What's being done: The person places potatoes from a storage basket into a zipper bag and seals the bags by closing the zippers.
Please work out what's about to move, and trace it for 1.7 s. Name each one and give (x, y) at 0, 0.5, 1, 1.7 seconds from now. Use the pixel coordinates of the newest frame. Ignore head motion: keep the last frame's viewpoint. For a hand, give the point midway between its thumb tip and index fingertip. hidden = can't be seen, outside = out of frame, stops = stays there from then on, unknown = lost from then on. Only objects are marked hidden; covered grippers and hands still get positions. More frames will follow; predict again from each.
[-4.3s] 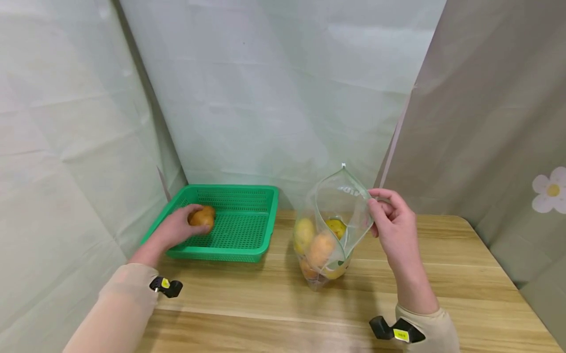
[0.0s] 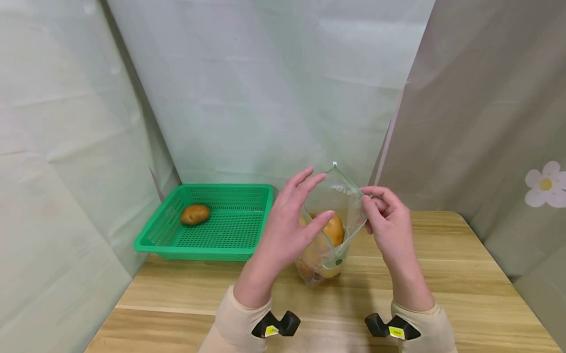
left hand: (320, 195) (297, 198) (280, 203) (255, 198)

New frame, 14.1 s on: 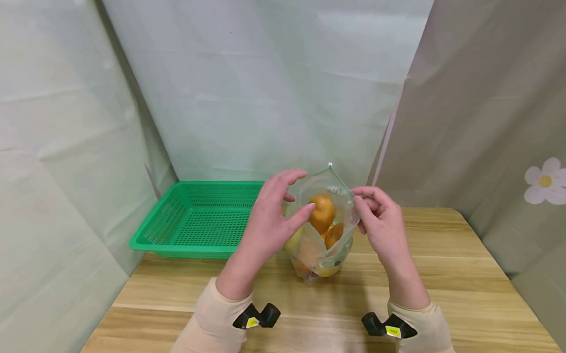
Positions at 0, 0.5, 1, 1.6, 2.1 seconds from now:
oval brown potato: (322, 212) (322, 242) stops
left hand: (301, 192) (301, 194) (300, 200) (298, 208) (301, 208)

